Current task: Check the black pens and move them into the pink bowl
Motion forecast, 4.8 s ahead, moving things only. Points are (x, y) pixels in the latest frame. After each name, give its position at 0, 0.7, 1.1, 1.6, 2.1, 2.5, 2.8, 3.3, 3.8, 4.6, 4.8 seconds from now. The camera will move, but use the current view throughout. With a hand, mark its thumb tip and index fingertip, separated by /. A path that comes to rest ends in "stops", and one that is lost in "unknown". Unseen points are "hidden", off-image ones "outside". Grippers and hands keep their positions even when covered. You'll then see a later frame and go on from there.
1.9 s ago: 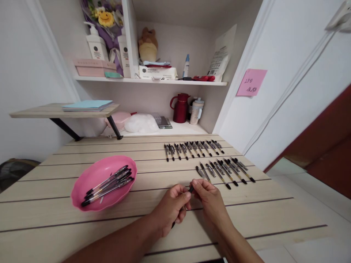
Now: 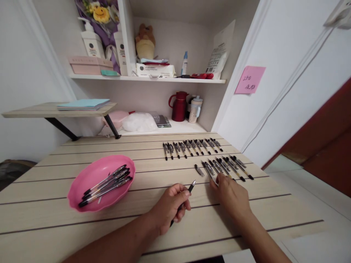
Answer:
right hand: (213, 180)/(218, 184) (201, 171)/(204, 174) (198, 172)/(196, 182) (192, 179)/(190, 186) (194, 179)/(189, 181) (192, 181)/(190, 184) (198, 176)/(194, 175) (215, 179)/(212, 177) (207, 178)/(211, 184) (219, 185)/(225, 192) (220, 185)/(224, 190)

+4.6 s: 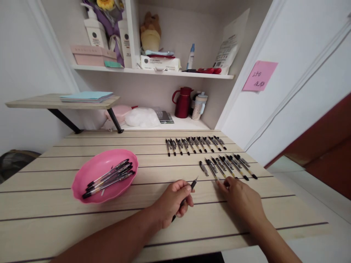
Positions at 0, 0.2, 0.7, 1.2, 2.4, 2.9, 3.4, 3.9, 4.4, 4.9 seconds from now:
black gel pen: (184, 199) (184, 199) (185, 195) (204, 174) stops
left hand: (191, 186)/(192, 193) (191, 186)/(192, 192) (187, 180)/(187, 183) (180, 175)/(184, 173) (182, 177)/(188, 178) stops
right hand: (222, 183)/(228, 190) (222, 182)/(227, 188) (202, 193)/(207, 204) (210, 185)/(210, 193) (214, 177)/(215, 180) (213, 175)/(215, 180) (213, 177)/(214, 181) (212, 175)/(215, 182) (211, 181)/(215, 187) (211, 180)/(215, 187)

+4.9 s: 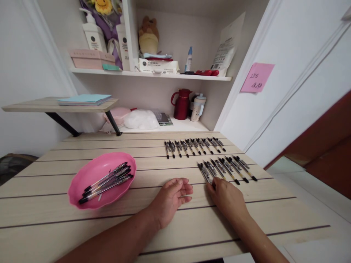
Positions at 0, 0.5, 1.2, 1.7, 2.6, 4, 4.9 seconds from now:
black gel pen: hidden hidden hidden (111, 177) (188, 205) stops
clear and black pen cap: hidden hidden hidden hidden (195, 189) (194, 166) (195, 170)
left hand: (182, 180)/(187, 182) (181, 181)/(187, 182) (189, 187)/(191, 185) (104, 180)/(105, 184) (197, 199)/(191, 201) (192, 195)/(197, 194) (191, 195)/(197, 194)
right hand: (211, 183)/(215, 190) (211, 184)/(216, 190) (209, 201)/(211, 207) (209, 202)/(210, 208) (196, 172)/(189, 176) (192, 166)/(194, 166) (209, 168)/(211, 174)

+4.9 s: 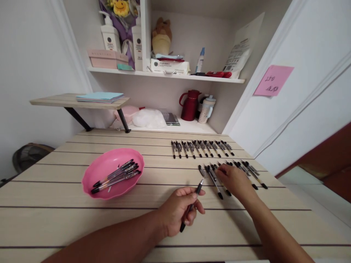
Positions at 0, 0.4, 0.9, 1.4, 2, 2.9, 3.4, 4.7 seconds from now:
left hand: (198, 195)/(203, 194) (200, 196)/(202, 195) (200, 195)/(199, 198) (201, 196)/(199, 198) (200, 194)/(197, 196) (196, 188)/(196, 195) stops
right hand: (216, 170)/(219, 177) (202, 179)/(202, 187) (205, 175)/(204, 184) (203, 169)/(206, 173) (201, 172)/(199, 183) (197, 180)/(197, 189) unknown

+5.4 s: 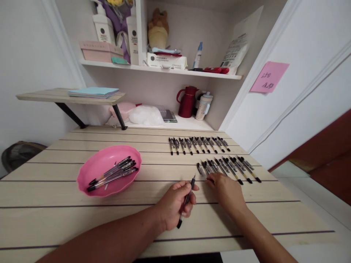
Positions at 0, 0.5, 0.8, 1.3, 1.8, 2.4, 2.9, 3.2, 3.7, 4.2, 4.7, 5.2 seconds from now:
black gel pen: (186, 202) (186, 202) (186, 202) (188, 202) (186, 197) (194, 180) (199, 173) (199, 173) stops
left hand: (192, 184)/(196, 189) (192, 184)/(196, 189) (192, 184)/(196, 189) (193, 185)/(196, 189) (188, 180)/(192, 184) (182, 175)/(186, 172) (184, 176)/(189, 176) (184, 176)/(190, 177) (185, 176)/(190, 177) (186, 177)/(191, 178) (187, 178)/(192, 179) (195, 184)/(196, 182)
right hand: (209, 179)/(209, 184) (208, 178)/(211, 183) (218, 185)/(220, 189) (216, 185)/(216, 186) (202, 195)/(205, 208) (201, 195)/(197, 196) (205, 184)/(205, 189) (205, 184)/(205, 188) (208, 183)/(209, 189) (227, 193)/(227, 198) (229, 191)/(230, 192) (228, 192)/(229, 193)

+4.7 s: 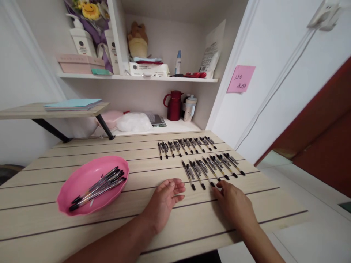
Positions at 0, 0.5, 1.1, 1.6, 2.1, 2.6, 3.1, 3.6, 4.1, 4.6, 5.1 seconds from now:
black gel pen: hidden hidden (104, 180) (97, 172) (174, 197) (174, 201) (172, 196) (172, 201) (173, 203) (169, 199) (167, 195)
clear and black pen cap: hidden hidden hidden (109, 163) (180, 180) (181, 186) (180, 179) (179, 186) (190, 170) (187, 159) (178, 165)
left hand: (174, 182)/(179, 182) (181, 187)/(182, 185) (96, 187)/(97, 190) (100, 173)/(97, 178) (181, 194)/(180, 190) (180, 193)/(184, 188) (177, 191)/(179, 196) (179, 195)/(181, 195) (178, 196)/(185, 192) (172, 190)/(178, 183) (170, 186)/(175, 180)
right hand: (217, 190)/(218, 190) (216, 190)/(217, 191) (217, 196)/(217, 198) (217, 197)/(217, 199) (185, 174)/(178, 175) (184, 176)/(179, 178) (182, 178)/(177, 176) (183, 179)/(179, 181) (193, 169)/(187, 167) (184, 161)/(186, 161) (179, 168)/(180, 171)

